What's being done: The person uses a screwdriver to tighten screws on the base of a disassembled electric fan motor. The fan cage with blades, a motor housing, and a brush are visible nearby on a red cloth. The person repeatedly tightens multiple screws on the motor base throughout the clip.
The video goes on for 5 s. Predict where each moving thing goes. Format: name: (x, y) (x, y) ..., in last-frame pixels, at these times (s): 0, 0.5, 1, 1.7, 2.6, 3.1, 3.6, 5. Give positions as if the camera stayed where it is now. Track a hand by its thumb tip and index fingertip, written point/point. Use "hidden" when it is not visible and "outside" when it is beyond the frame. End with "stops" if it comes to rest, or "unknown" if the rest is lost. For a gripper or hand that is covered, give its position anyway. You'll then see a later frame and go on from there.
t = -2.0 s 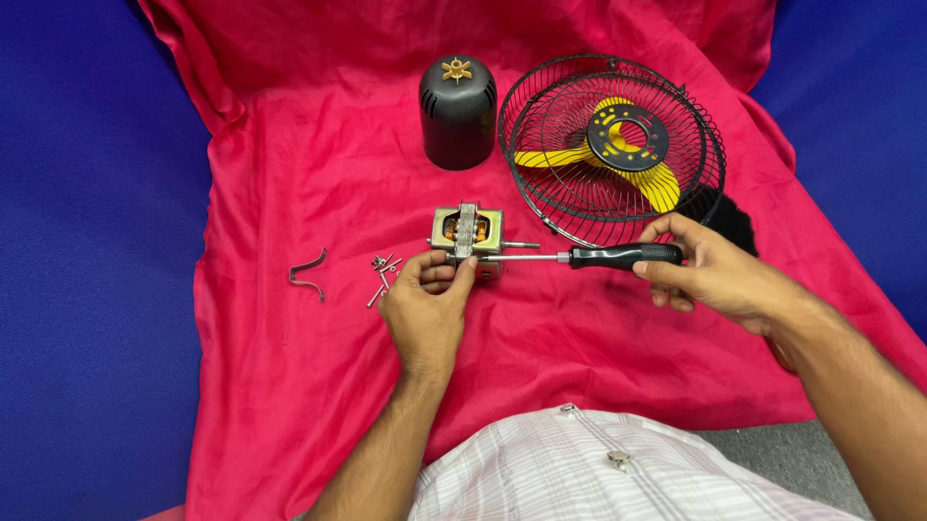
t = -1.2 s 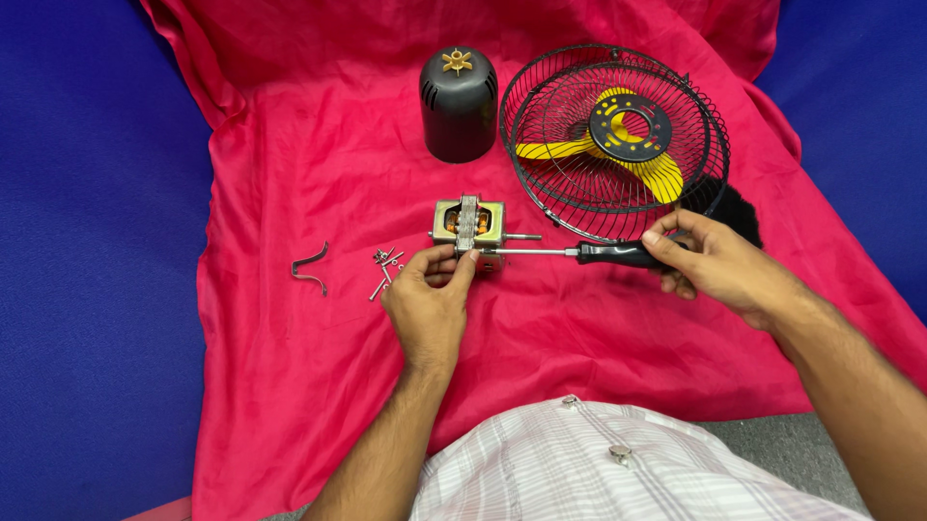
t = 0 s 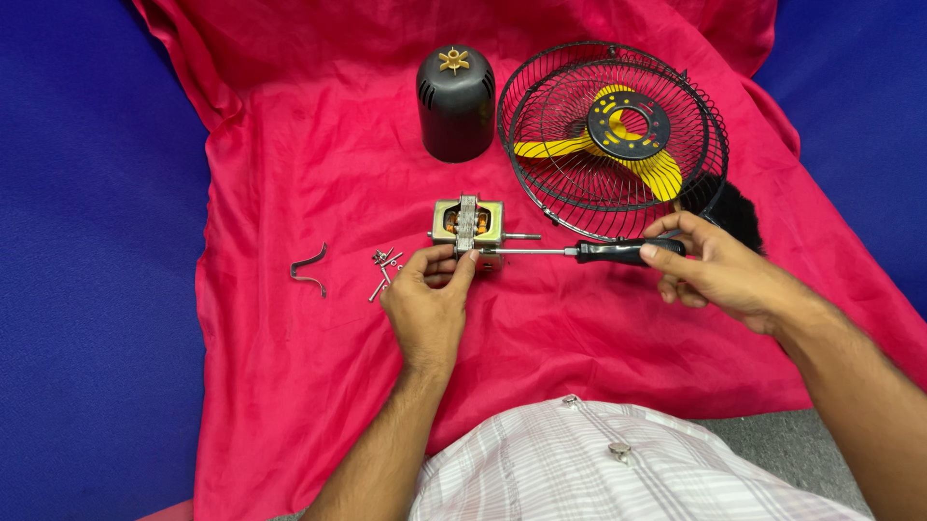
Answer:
black-handled screwdriver: (591, 252) (590, 251) (573, 221) (540, 171) (482, 170) (475, 190) (460, 203) (459, 202)
metal fan motor: (468, 229) (467, 228) (460, 220) (492, 230) (485, 237) (483, 238) stops
left hand: (469, 254)/(456, 252) (469, 249)/(450, 254) (449, 228)/(432, 238) (452, 246)/(457, 255) (444, 259)/(450, 264) (446, 264)/(451, 263) (429, 268)/(444, 267) (437, 269)/(450, 271)
right hand: (644, 253)/(645, 241) (642, 257)/(646, 247) (635, 223)/(640, 208) (571, 142)/(593, 102) (475, 154)/(490, 86) (469, 182)/(452, 107) (465, 197)/(443, 116) (457, 213)/(433, 147)

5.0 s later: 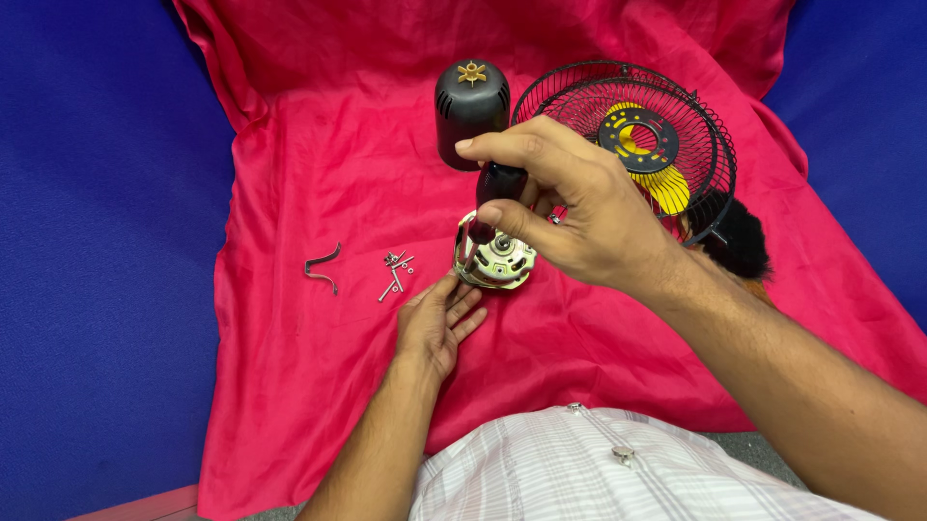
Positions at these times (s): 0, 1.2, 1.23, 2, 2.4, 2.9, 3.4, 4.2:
right hand: (485, 215)/(467, 150) (510, 197)/(503, 123) (506, 200)/(502, 128) (507, 196)/(496, 138) (519, 186)/(498, 124) (523, 192)/(506, 139) (502, 210)/(494, 161) (500, 212)/(504, 156)

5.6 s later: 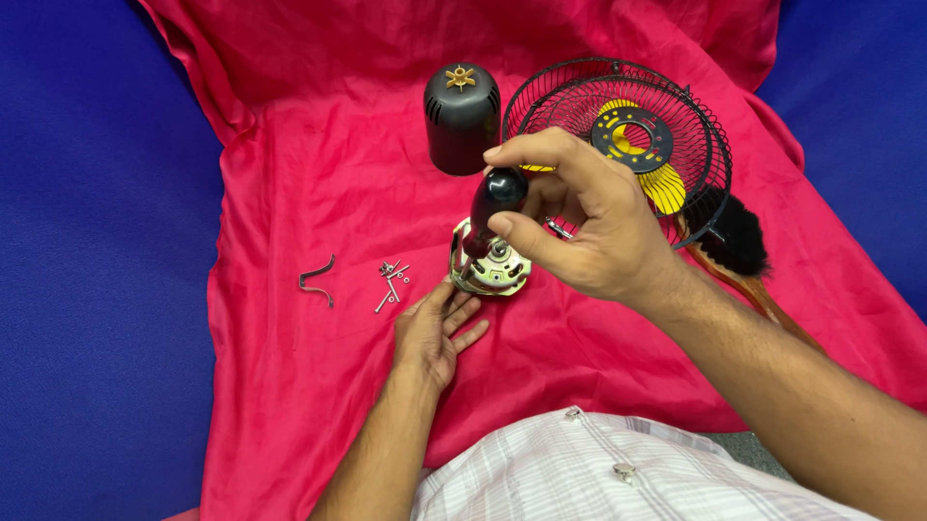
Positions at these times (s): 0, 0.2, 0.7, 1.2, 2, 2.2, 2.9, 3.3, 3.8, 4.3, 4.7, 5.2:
right hand: (500, 225)/(494, 162) (493, 236)/(488, 180) (508, 218)/(490, 163) (507, 231)/(488, 174) (508, 222)/(486, 171) (524, 216)/(492, 168) (532, 210)/(495, 162) (493, 235)/(491, 176) (529, 215)/(500, 163) (495, 247)/(486, 189) (524, 212)/(491, 165) (501, 245)/(492, 184)

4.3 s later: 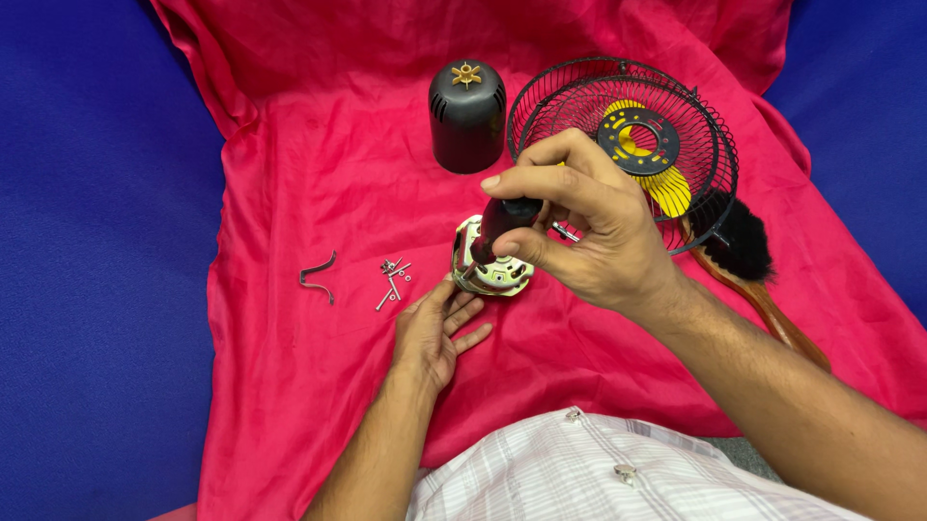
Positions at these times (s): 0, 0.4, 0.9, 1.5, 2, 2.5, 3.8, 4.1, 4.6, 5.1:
right hand: (499, 246)/(492, 187) (529, 211)/(497, 163) (505, 244)/(498, 182) (505, 239)/(500, 178) (531, 221)/(504, 170) (505, 241)/(516, 173) (507, 236)/(493, 184) (523, 222)/(502, 172) (502, 237)/(505, 183) (537, 210)/(510, 166)

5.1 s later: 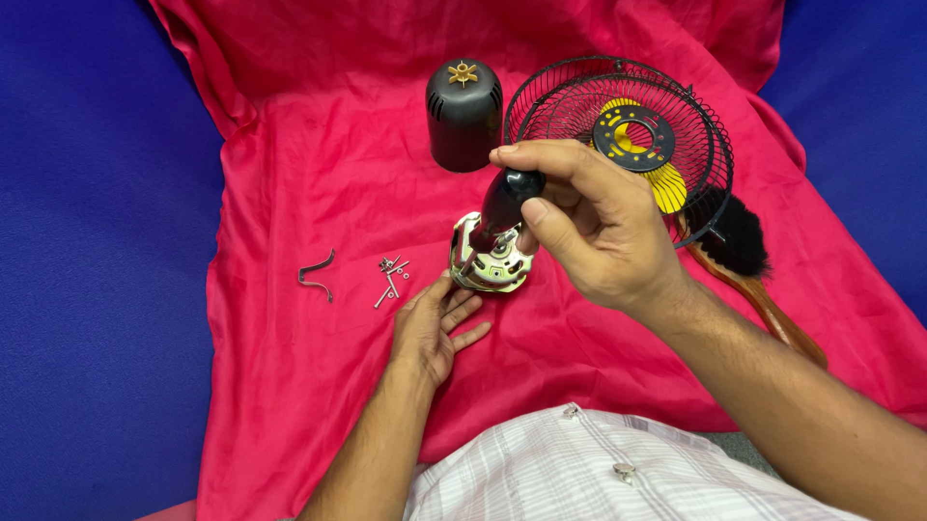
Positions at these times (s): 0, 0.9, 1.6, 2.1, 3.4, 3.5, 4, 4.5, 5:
black-handled screwdriver: (492, 221) (489, 228) (491, 227) (500, 222) (518, 228) (523, 223) (531, 216) stops
right hand: (534, 205)/(506, 161) (524, 220)/(508, 169) (509, 228)/(510, 172) (529, 217)/(524, 161) (515, 224)/(550, 169) (525, 209)/(552, 165) (547, 187)/(568, 152) (556, 182)/(576, 142) (556, 185)/(575, 147)

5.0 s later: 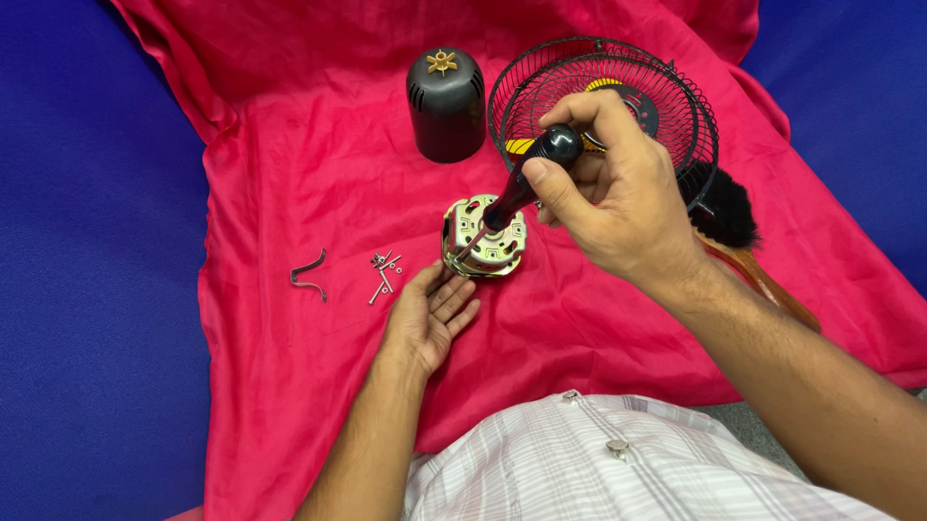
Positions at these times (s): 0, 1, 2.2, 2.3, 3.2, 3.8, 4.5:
left hand: (435, 266)/(451, 265) (443, 268)/(457, 268) (444, 264)/(436, 258) (456, 265)/(436, 251) (466, 267)/(440, 217) (465, 250)/(455, 224) (464, 246)/(455, 230)
right hand: (534, 166)/(552, 127) (533, 169)/(549, 114) (553, 165)/(549, 101) (556, 158)/(554, 95) (532, 176)/(527, 112) (519, 179)/(541, 111) (527, 164)/(538, 107)

